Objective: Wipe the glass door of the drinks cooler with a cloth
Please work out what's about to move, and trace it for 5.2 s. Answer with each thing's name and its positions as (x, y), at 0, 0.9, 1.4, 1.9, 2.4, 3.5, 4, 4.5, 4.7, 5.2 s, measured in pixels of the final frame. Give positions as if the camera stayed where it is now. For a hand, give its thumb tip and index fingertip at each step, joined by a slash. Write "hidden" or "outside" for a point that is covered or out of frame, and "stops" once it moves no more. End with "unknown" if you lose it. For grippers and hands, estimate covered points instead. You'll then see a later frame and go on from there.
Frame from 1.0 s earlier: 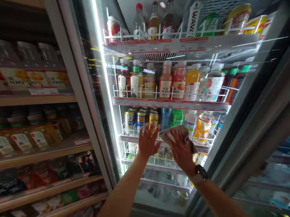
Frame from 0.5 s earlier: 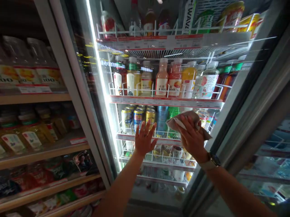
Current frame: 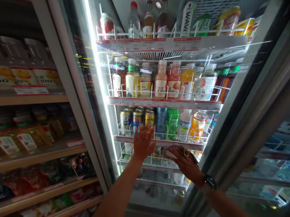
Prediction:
light grey cloth: (179, 154) (171, 130) (148, 152) (139, 129) (140, 128) (142, 145) (148, 122) (143, 160) (145, 129) (142, 161)
left hand: (156, 141)/(153, 128) (155, 142)/(153, 129) (129, 140)/(121, 129) (128, 142)/(122, 130) stops
right hand: (179, 157)/(168, 153) (168, 139)/(160, 129) (150, 156)/(138, 151) (140, 141)/(128, 132) (140, 139)/(129, 130) (144, 155)/(133, 146) (145, 136)/(136, 123) (147, 167)/(134, 160) (145, 143)/(133, 132) (145, 168)/(133, 160)

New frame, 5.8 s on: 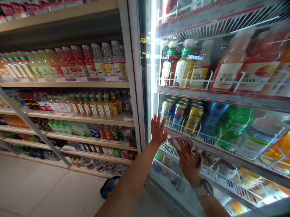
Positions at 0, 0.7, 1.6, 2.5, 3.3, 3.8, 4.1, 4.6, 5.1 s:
light grey cloth: (185, 147) (192, 139) (178, 147) (167, 135) (154, 136) (158, 131) (159, 136) (160, 143) (160, 128)
left hand: (167, 129)/(164, 118) (166, 129)/(164, 118) (166, 132)/(164, 121) (176, 143)/(170, 129) (153, 135)/(155, 126) (164, 135)/(161, 125) (164, 137)/(161, 127) (167, 145)/(165, 137) (168, 130)/(163, 119)
right hand: (182, 157)/(175, 144) (186, 149)/(181, 136) (175, 155)/(170, 142) (182, 142)/(179, 131) (175, 141)/(177, 131) (174, 141)/(174, 133) stops

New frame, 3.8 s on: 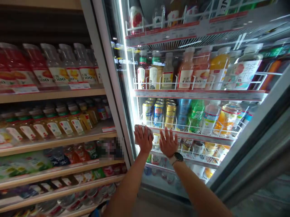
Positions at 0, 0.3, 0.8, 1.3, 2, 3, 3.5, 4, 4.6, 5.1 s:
light grey cloth: (144, 134) (146, 139) (148, 145) (145, 130) (137, 125) (145, 148) (138, 126) (141, 133) (146, 149) (139, 126)
left hand: (150, 136)/(146, 128) (151, 138)/(146, 130) (154, 145)/(152, 138) (154, 130)/(147, 121) (145, 125)/(139, 115) (147, 141)/(141, 135) (143, 122)/(134, 114) (145, 129)/(138, 122) (148, 142)/(142, 136) (143, 123)/(135, 115)
right hand: (160, 139)/(159, 131) (159, 139)/(159, 131) (160, 139)/(159, 130) (160, 139)/(160, 131) (150, 127)/(148, 116) (152, 133)/(146, 123) stops

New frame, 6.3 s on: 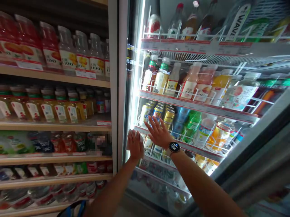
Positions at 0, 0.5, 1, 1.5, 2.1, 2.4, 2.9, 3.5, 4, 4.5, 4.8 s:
light grey cloth: (135, 142) (135, 128) (136, 124) (136, 145) (135, 129) (135, 151) (137, 123) (137, 131) (139, 146) (138, 127) (139, 144)
left hand: (141, 139)/(138, 131) (142, 128)/(138, 119) (142, 125)/(140, 115) (143, 143)/(140, 135) (136, 126)/(130, 118) (138, 145)/(132, 137) (143, 120)/(136, 111) (144, 130)/(139, 121) (145, 146)/(143, 137) (146, 128)/(142, 118) (144, 146)/(143, 137)

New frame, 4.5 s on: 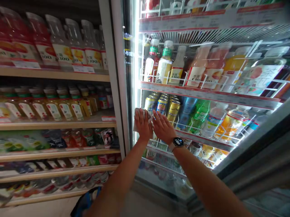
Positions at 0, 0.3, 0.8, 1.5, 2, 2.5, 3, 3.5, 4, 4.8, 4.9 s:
light grey cloth: (142, 121) (144, 137) (153, 110) (171, 121) (171, 130) (180, 103) (175, 130) (221, 130) (222, 121) (250, 110) (235, 126)
left hand: (150, 121)/(146, 111) (149, 138)/(148, 130) (162, 111)/(160, 98) (180, 125)/(184, 115) (179, 135)/(188, 129) (189, 107)/(197, 94) (181, 134)/(194, 130) (227, 135)/(234, 119) (197, 123)/(205, 109) (194, 124)/(200, 112) (195, 124)/(200, 112)
right hand: (153, 126)/(150, 115) (154, 126)/(151, 115) (180, 129)/(178, 115) (195, 127)/(202, 115) (197, 126)/(200, 113) (197, 126)/(202, 114) (199, 127)/(201, 113) (245, 148)/(251, 129) (201, 126)/(218, 114) (229, 119)/(246, 102) (219, 133)/(228, 121)

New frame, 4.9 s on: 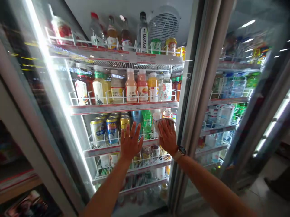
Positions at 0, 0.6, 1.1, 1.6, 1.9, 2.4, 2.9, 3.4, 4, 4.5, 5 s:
light grey cloth: (165, 127) (176, 113) (176, 155) (180, 127) (169, 151) (151, 133) (138, 145) (129, 161) (130, 135) (126, 154) (94, 146)
left hand: (142, 136)/(140, 125) (142, 135)/(140, 125) (143, 136)/(140, 125) (143, 136)/(140, 125) (143, 136)/(140, 126) (140, 142)/(137, 130) (120, 149)/(117, 138) (119, 150)/(118, 138) (120, 150)/(119, 138) (118, 153)/(117, 140) (87, 153)/(74, 142)
right hand: (160, 136)/(159, 125) (172, 118)/(177, 105) (172, 154)/(176, 146) (173, 130)/(178, 120) (165, 153)/(163, 145) (148, 140)/(143, 131) (145, 149)/(132, 145) (134, 166)/(122, 162) (131, 144)/(122, 134) (131, 158)/(117, 154) (100, 155)/(82, 150)

